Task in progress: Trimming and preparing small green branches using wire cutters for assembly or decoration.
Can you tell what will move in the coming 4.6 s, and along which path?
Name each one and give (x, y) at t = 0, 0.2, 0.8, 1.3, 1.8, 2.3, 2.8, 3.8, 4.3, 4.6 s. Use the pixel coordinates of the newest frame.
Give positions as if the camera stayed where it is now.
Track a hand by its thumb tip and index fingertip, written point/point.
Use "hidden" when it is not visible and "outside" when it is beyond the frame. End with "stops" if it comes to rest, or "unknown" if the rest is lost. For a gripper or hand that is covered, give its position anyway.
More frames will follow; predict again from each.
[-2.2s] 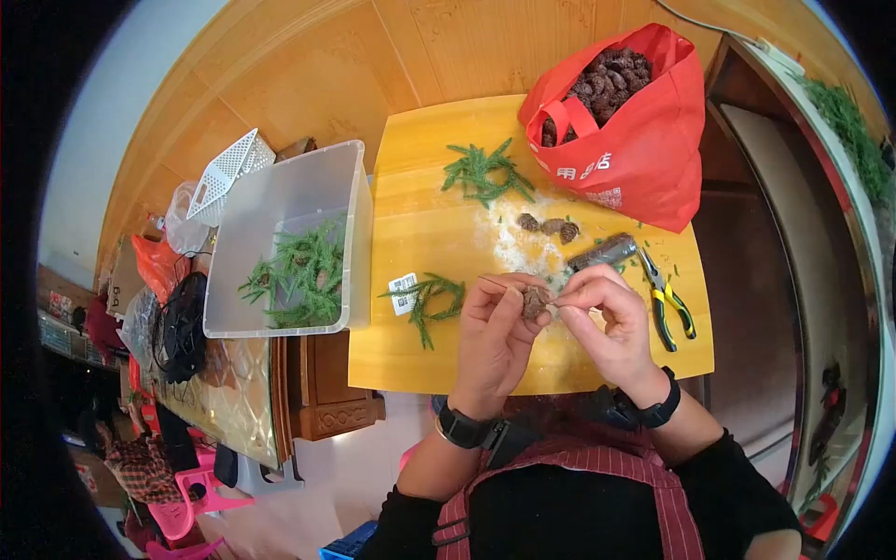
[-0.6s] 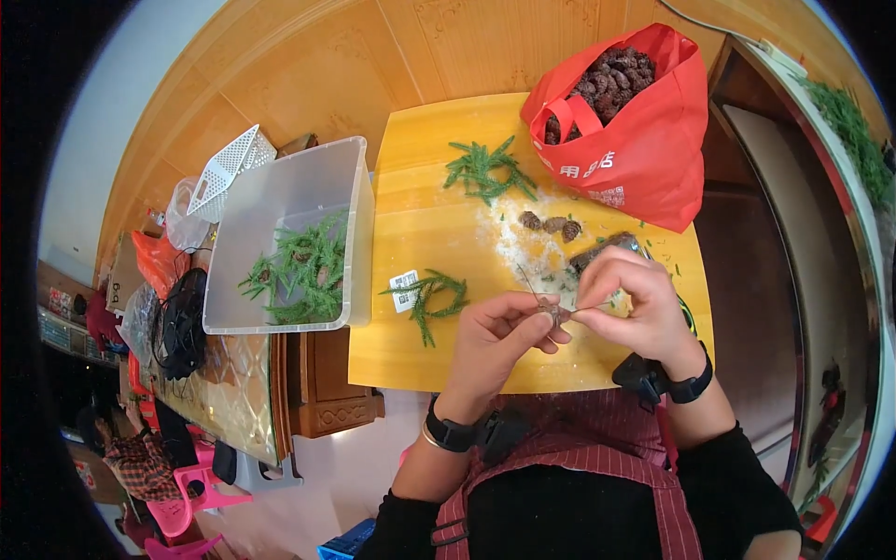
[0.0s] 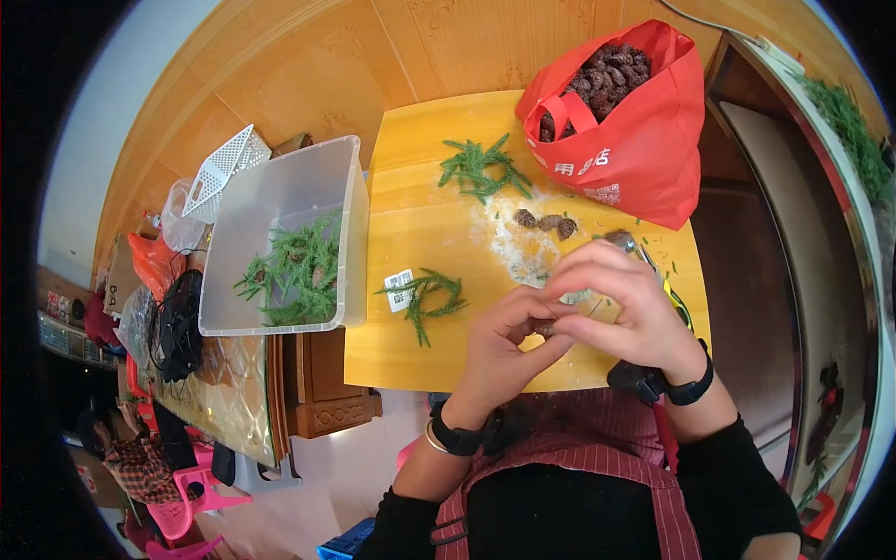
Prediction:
small pine cone with wire: (543, 326) (554, 328) (563, 313) (551, 297) (559, 314) (568, 319) stops
left hand: (571, 337)/(568, 312) (574, 338)/(571, 316) (568, 325)/(564, 296) (538, 299)/(539, 279) (546, 314)/(551, 298) (562, 326)/(567, 309) (561, 322)/(561, 305) (566, 328)/(564, 310) (556, 321)/(555, 306) (566, 328)/(565, 311)
right hand: (572, 310)/(561, 287) (558, 314)/(560, 296) (575, 271)/(574, 266) (578, 313)/(580, 304) (572, 317)/(563, 270) (585, 329)/(579, 291) (583, 324)/(584, 301) (592, 292)/(593, 292) (591, 307)/(576, 289) (585, 315)/(588, 304)

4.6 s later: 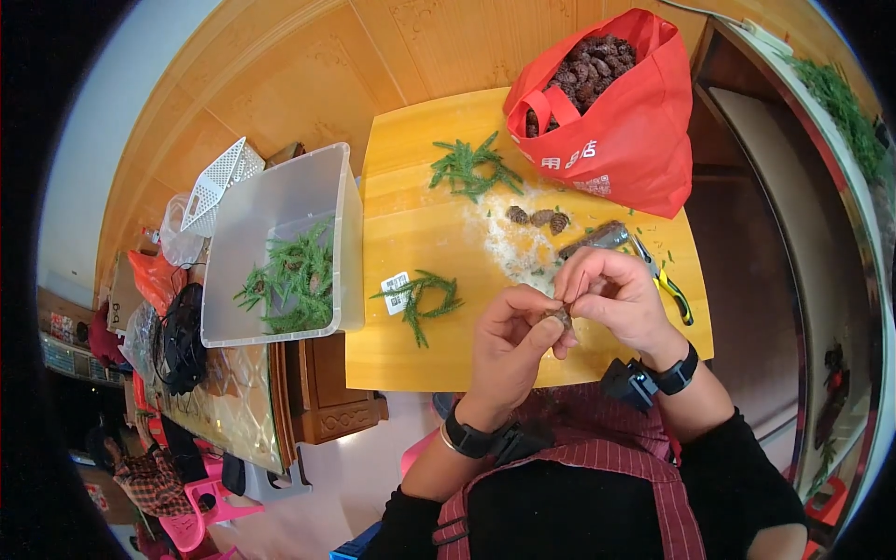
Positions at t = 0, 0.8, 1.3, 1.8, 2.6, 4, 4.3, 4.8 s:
small pine cone with wire: (557, 319) (553, 301) (561, 302) (548, 300) (533, 288) (542, 284) (542, 286) (533, 279)
yellow and black pliers: (659, 279) (659, 279) (647, 280) (659, 277) (615, 308) (623, 310) (624, 314) (674, 277)
left hand: (553, 324)/(552, 306) (554, 315)/(544, 297) (549, 305)/(552, 289) (542, 311)/(532, 292) (548, 306)/(526, 276) (536, 288)/(528, 267) (545, 301)/(536, 276) (535, 291)/(522, 271)
right hand: (572, 309)/(575, 299) (565, 299)/(569, 296) (635, 295)/(642, 269) (670, 307)/(678, 293) (636, 350)/(638, 333) (642, 344)/(657, 342) (641, 349)/(654, 343) (683, 316)/(696, 319)

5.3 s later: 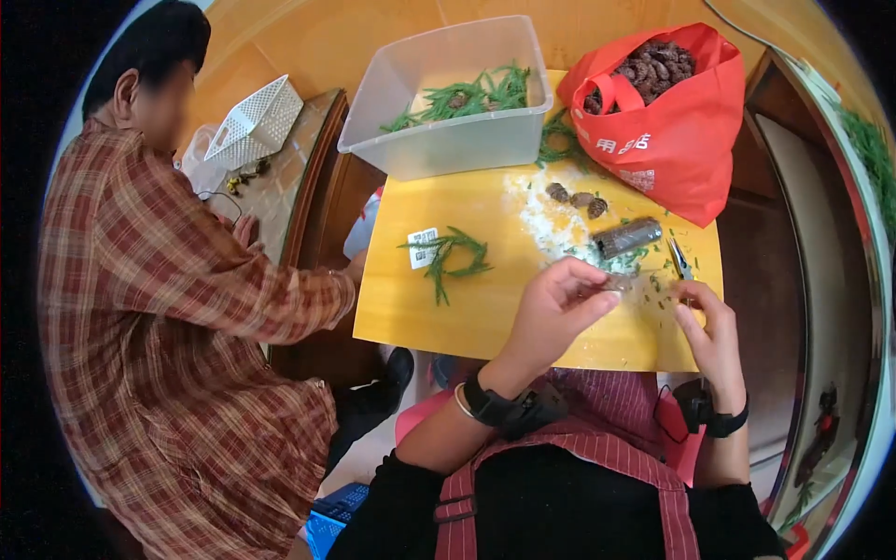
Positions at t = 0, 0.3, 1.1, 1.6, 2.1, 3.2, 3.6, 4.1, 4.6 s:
small pine cone with wire: (615, 284) (625, 303) (632, 305) (628, 308) (622, 308) (621, 302) (620, 290) (620, 293) hidden
small green branch wreath: (454, 255) (454, 255) (537, 273) (591, 275) (585, 276) (601, 277) (605, 279) (602, 294) (610, 311)
left hand: (610, 299)/(604, 280) (608, 314)/(604, 294) (539, 290)/(529, 243) (566, 260)/(568, 237) (593, 270)/(580, 243) (587, 282)/(582, 265) (593, 285)/(593, 274) (606, 299)/(600, 284) (612, 326)/(608, 314)
right hand: (682, 312)/(682, 293) (630, 301)/(615, 282) (635, 306)/(625, 289) (625, 312)/(610, 297) (621, 315)/(611, 299) (618, 317)/(628, 294) (618, 306)/(645, 281) (621, 306)/(655, 273) (637, 329)/(631, 293)

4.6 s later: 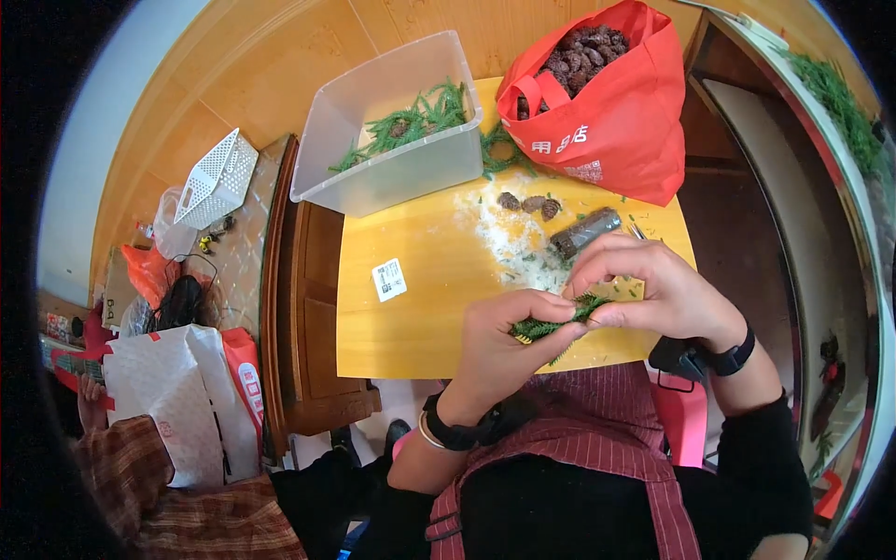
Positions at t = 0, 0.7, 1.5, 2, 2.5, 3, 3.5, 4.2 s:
small pine cone with wire: hidden hidden hidden (577, 344) (572, 342) (560, 345) (552, 350) (555, 350)
yellow and black pliers: (637, 230) hidden hidden (653, 268) (662, 291) (665, 297) (649, 312) (650, 311)
small green branch wreath: (557, 319) (547, 323) (562, 346) (570, 336) (567, 336) (553, 336) (547, 339) (547, 340)
left hand: (571, 329)/(563, 318) (569, 326)/(558, 318) (585, 366)/(577, 351) (575, 334)/(566, 319) (567, 340)/(557, 321) (555, 341)/(542, 321) (549, 347)/(538, 327) (556, 350)/(545, 333)
right hand: (593, 329)/(582, 295) (588, 307)/(595, 292) (607, 332)/(610, 319) (650, 302)/(660, 263) (686, 287)/(678, 297) (685, 345)/(647, 320) (677, 339)/(675, 328) (676, 332)/(685, 318)

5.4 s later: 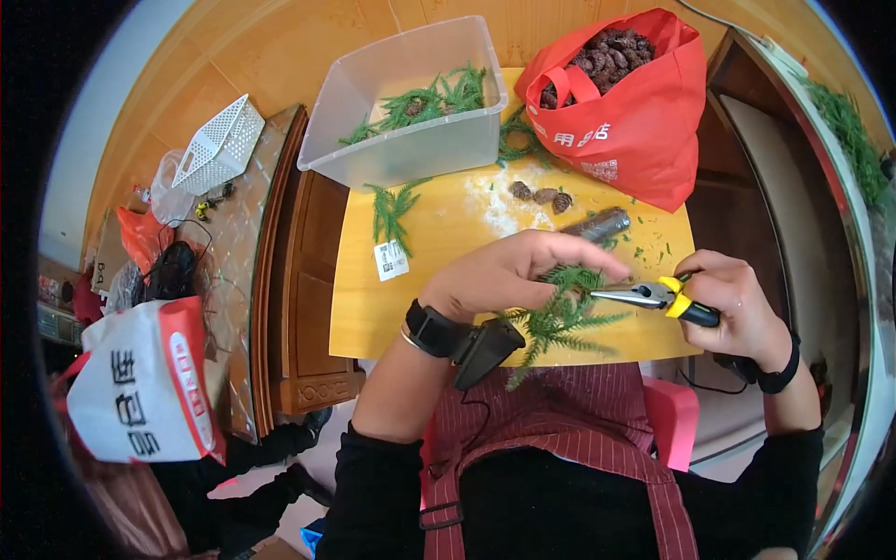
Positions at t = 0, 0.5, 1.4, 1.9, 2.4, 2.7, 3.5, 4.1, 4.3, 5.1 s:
yellow and black pliers: (668, 298) (668, 281) (656, 284) (652, 296) (647, 290) (650, 297) (643, 298) stops
small green branch wreath: (559, 311) (573, 277) (563, 283) (559, 302) (567, 268) (552, 306) (552, 318) (548, 309) (549, 327) (550, 324)
left hand: (582, 312)/(621, 269) (590, 280)/(588, 248) (584, 275)/(576, 255) (580, 292)/(579, 272) (571, 275)/(569, 254) (575, 298)/(577, 275) (571, 307)/(576, 288) (569, 303)/(574, 283) (568, 314)/(577, 296) (571, 310)/(582, 290)
right hand: (692, 317)/(696, 304) (680, 307)/(688, 297) (671, 309)/(670, 302) (664, 325)/(669, 315) (662, 326)/(668, 318) (659, 327)/(668, 315) (652, 326)/(661, 314) (650, 329)/(657, 317) (647, 330)/(658, 319) (651, 324)/(661, 315)

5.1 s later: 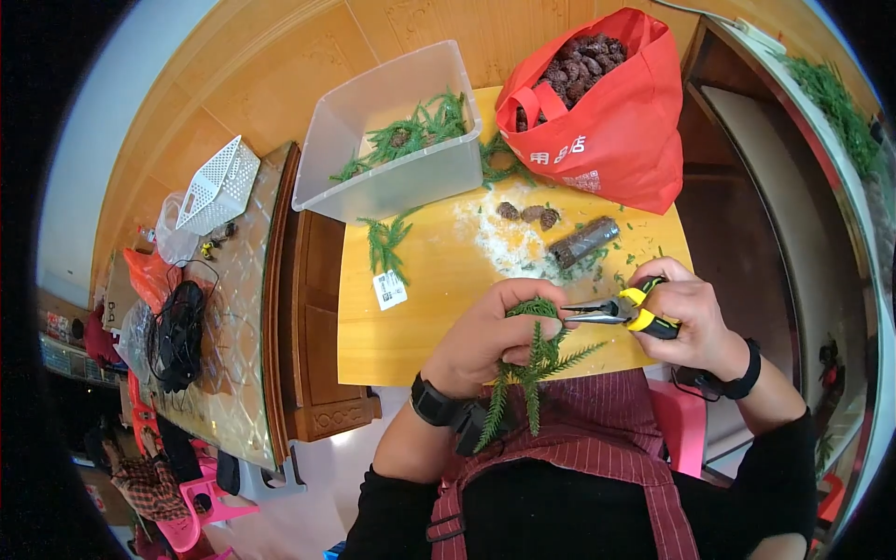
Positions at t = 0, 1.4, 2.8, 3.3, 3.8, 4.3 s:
yellow and black pliers: (630, 311) (635, 295) (641, 319) (662, 363) (660, 333) (632, 286)
small green branch wreath: (533, 343) (537, 298) (533, 308) (550, 340) (513, 310) (517, 305)
left hand: (552, 328)/(562, 306) (545, 296)/(547, 276) (543, 312)/(555, 282) (560, 349)/(572, 322) (534, 313)/(534, 290) (536, 307)/(530, 288)
right hand: (640, 331)/(648, 321) (641, 325)/(651, 319) (654, 346)/(666, 338) (690, 352)/(695, 387) (677, 361)/(663, 361) (639, 315)/(645, 299)

